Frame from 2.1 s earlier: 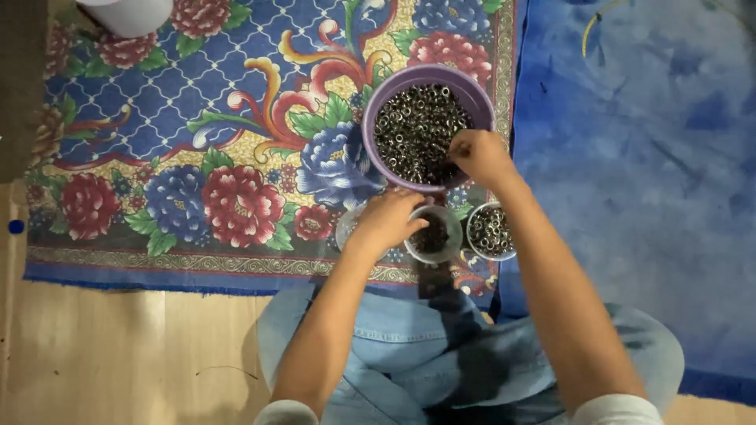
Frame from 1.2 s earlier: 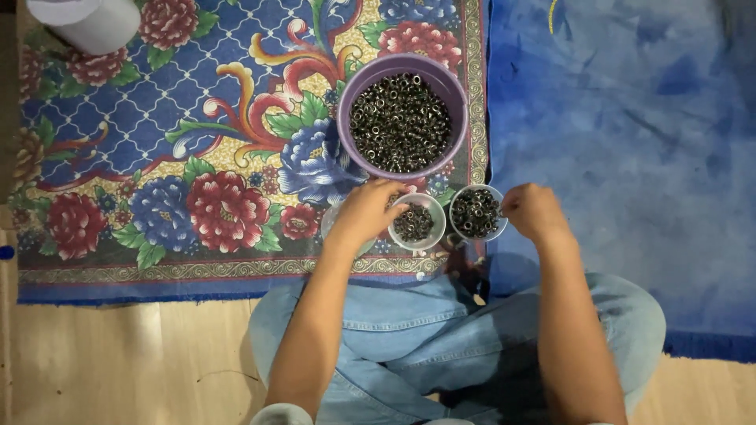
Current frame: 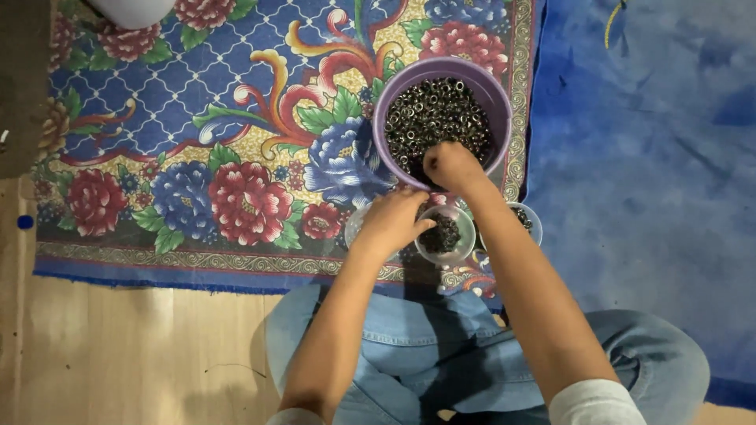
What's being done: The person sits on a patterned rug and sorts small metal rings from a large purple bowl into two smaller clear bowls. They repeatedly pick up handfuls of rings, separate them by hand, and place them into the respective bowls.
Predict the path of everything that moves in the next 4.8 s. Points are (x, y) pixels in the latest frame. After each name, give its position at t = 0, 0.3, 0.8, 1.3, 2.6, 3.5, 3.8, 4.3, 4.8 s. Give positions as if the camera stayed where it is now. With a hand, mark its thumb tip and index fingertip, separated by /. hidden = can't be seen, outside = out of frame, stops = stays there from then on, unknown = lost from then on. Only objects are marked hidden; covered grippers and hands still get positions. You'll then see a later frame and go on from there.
small metal rings: hidden (426, 163) (438, 157) (464, 220) (512, 196) hidden hidden hidden hidden
small metal rings: hidden hidden hidden hidden hidden hidden (441, 171) (462, 197) (527, 229)
left hand: (432, 224)/(429, 199) (431, 223)/(427, 200) (432, 215)/(429, 195) (458, 225)/(462, 216) (438, 215)/(437, 204) (437, 220)/(436, 201) (436, 205)/(431, 193) (445, 211)/(447, 208) (434, 229)/(433, 213)
right hand: (425, 167)/(422, 169) (421, 171)/(421, 164) (429, 165)/(430, 156) (468, 228)/(470, 216) (512, 199)/(515, 191) (429, 160)/(427, 160) (444, 174)/(441, 168) (468, 200)/(463, 192) (535, 228)/(536, 225)

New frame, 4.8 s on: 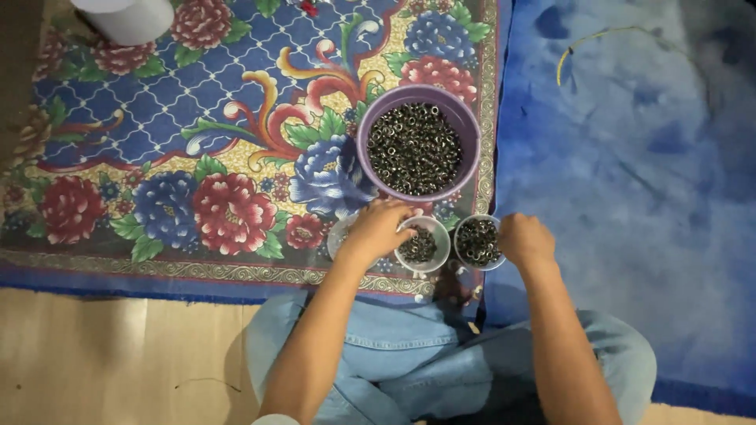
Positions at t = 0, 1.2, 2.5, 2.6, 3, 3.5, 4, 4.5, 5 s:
small metal rings: hidden hidden (433, 216) (432, 218) (430, 217) (435, 228) (436, 221) (485, 223) (484, 225)
left hand: (413, 236)/(412, 221) (410, 236)/(405, 219) (430, 218)/(432, 213) (426, 214)/(431, 211) (419, 215)/(423, 214) (417, 225)/(418, 219) (427, 233)/(431, 228) (422, 224)/(423, 219) (420, 225)/(421, 219)
right hand: (504, 239)/(505, 237) (423, 171)/(421, 173) (430, 221)/(430, 217) (429, 223)/(432, 219) (437, 218)/(438, 212) (438, 234)/(435, 230) (442, 226)/(434, 220) (489, 226)/(480, 222) (486, 226)/(485, 219)

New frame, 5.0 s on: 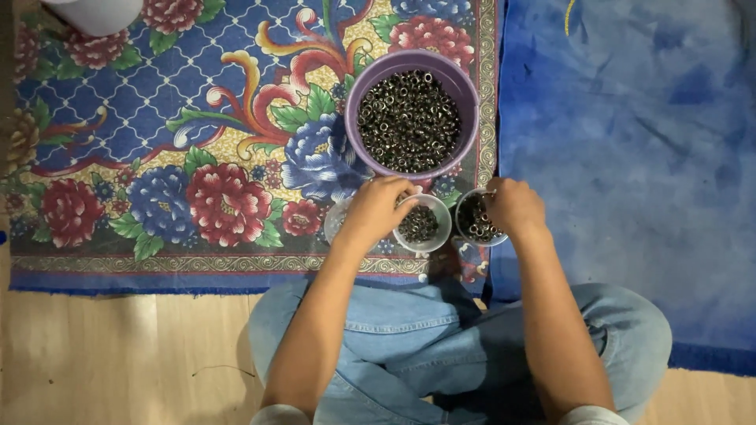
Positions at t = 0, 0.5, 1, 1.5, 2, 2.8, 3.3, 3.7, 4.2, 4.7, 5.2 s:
small metal rings: hidden hidden hidden (420, 147) (431, 189) (429, 185) (474, 203) hidden hidden hidden hidden
small metal rings: hidden hidden hidden hidden hidden hidden hidden hidden (398, 140) (418, 191) (419, 189)
left hand: (415, 206)/(416, 199) (423, 220)/(421, 206) (419, 222)/(418, 205) (412, 196)/(409, 186) (426, 192)/(430, 185) (422, 187)/(425, 182) (395, 151)/(397, 148) (390, 141)/(393, 142) (408, 139)/(409, 138) (414, 196)/(414, 190) (415, 192)/(414, 185)
right hand: (489, 200)/(488, 192) (442, 152)/(438, 142) (416, 144)/(409, 141) (424, 150)/(419, 140) (433, 196)/(433, 185) (432, 190)/(427, 179) (484, 208)/(473, 206) (467, 197)/(462, 192) (462, 182)/(457, 174) (417, 200)/(414, 185) (422, 193)/(421, 182)

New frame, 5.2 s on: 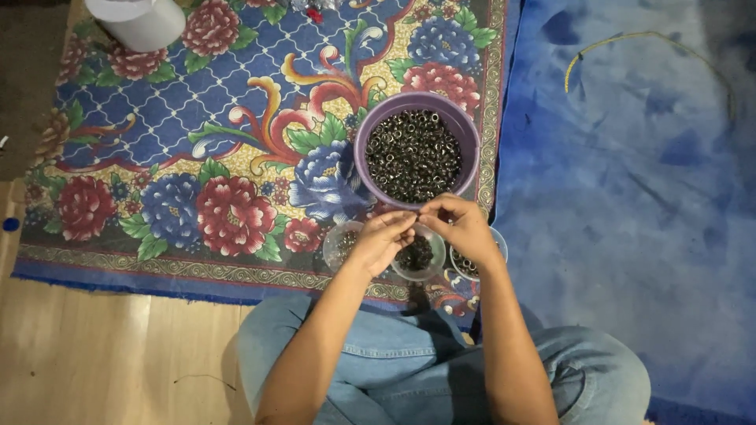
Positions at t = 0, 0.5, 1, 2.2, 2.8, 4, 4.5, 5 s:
small metal rings: (417, 217) (419, 217) (416, 220) (415, 210) (435, 212) (470, 215) hidden hidden
left hand: (413, 220)/(413, 213) (414, 220)/(415, 215) (408, 220)/(414, 221) (413, 216)/(415, 214) (354, 239)/(350, 242) (379, 230)/(381, 220) (394, 232)/(397, 222) (394, 230)/(397, 218)
right hand: (419, 221)/(419, 210) (423, 216)/(421, 213) (420, 218)/(419, 214) (421, 213)/(416, 202) (435, 217)/(432, 208) (463, 217)/(470, 212) (433, 172)/(425, 162) (428, 169)/(428, 167)

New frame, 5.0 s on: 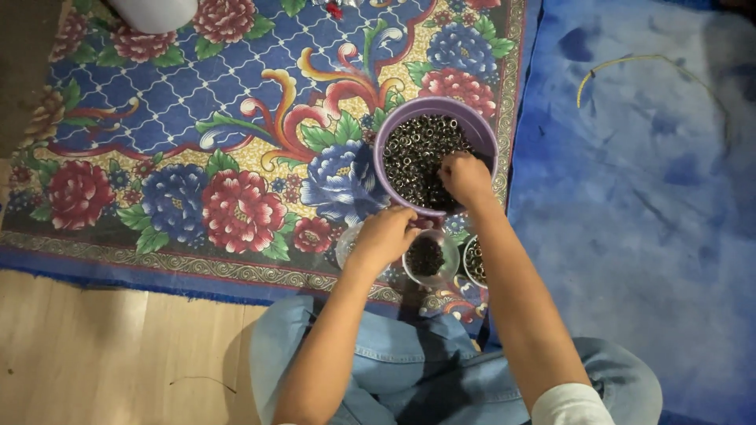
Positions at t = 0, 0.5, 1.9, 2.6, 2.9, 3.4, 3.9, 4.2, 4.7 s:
small metal rings: (444, 172) (435, 195) (507, 243) (493, 247) (519, 254) hidden hidden hidden hidden
small metal rings: hidden hidden hidden hidden hidden hidden (442, 182) (445, 194) (461, 239)
left hand: (415, 234)/(417, 222) (437, 217)/(431, 185) (454, 249)/(460, 235) (471, 262)/(479, 250) (454, 245)/(458, 236) (433, 262)/(430, 241) (430, 259)/(425, 237) (431, 234)/(426, 217) (455, 250)/(464, 232)
right hand: (445, 174)/(445, 172) (443, 192)/(436, 197) (507, 245)/(514, 241) (497, 252)/(496, 241) (527, 258)/(525, 248) (459, 184)/(453, 180) (440, 186)/(441, 184) (446, 188)/(441, 188) (467, 245)/(458, 237)

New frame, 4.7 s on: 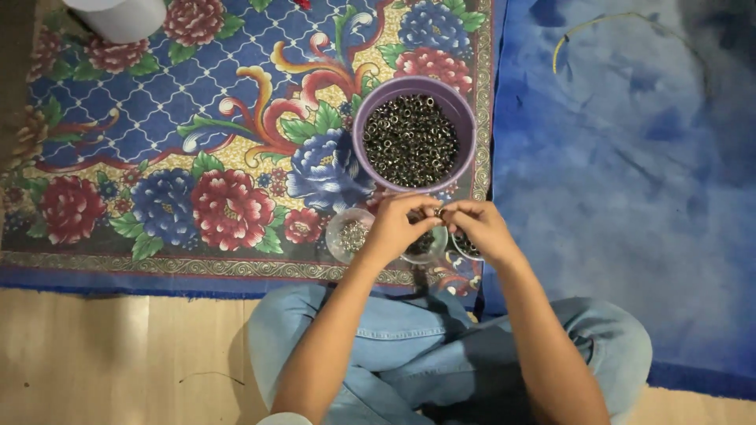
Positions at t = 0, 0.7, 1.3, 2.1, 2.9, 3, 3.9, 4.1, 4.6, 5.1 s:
small metal rings: (441, 213) (452, 210) (442, 214) (481, 212) (461, 218) (484, 212) hidden hidden hidden hidden
small metal rings: hidden hidden hidden hidden hidden hidden hidden hidden (428, 164) (422, 187)
left hand: (435, 224)/(441, 204) (422, 210)/(426, 202) (394, 219)/(398, 212) (426, 214)/(432, 201) (442, 228)/(452, 228) (437, 222)/(444, 220) (412, 232)/(407, 219) (409, 233)/(404, 219) (410, 234)/(405, 216) (416, 208)/(413, 193)
right hand: (449, 219)/(440, 212) (456, 208)/(448, 209) (446, 213)/(438, 215) (484, 214)/(479, 211) (464, 224)/(458, 217) (485, 215)/(483, 207) (435, 164)/(429, 161) (422, 170)/(420, 162) (428, 165)/(423, 162) (435, 185)/(429, 178)

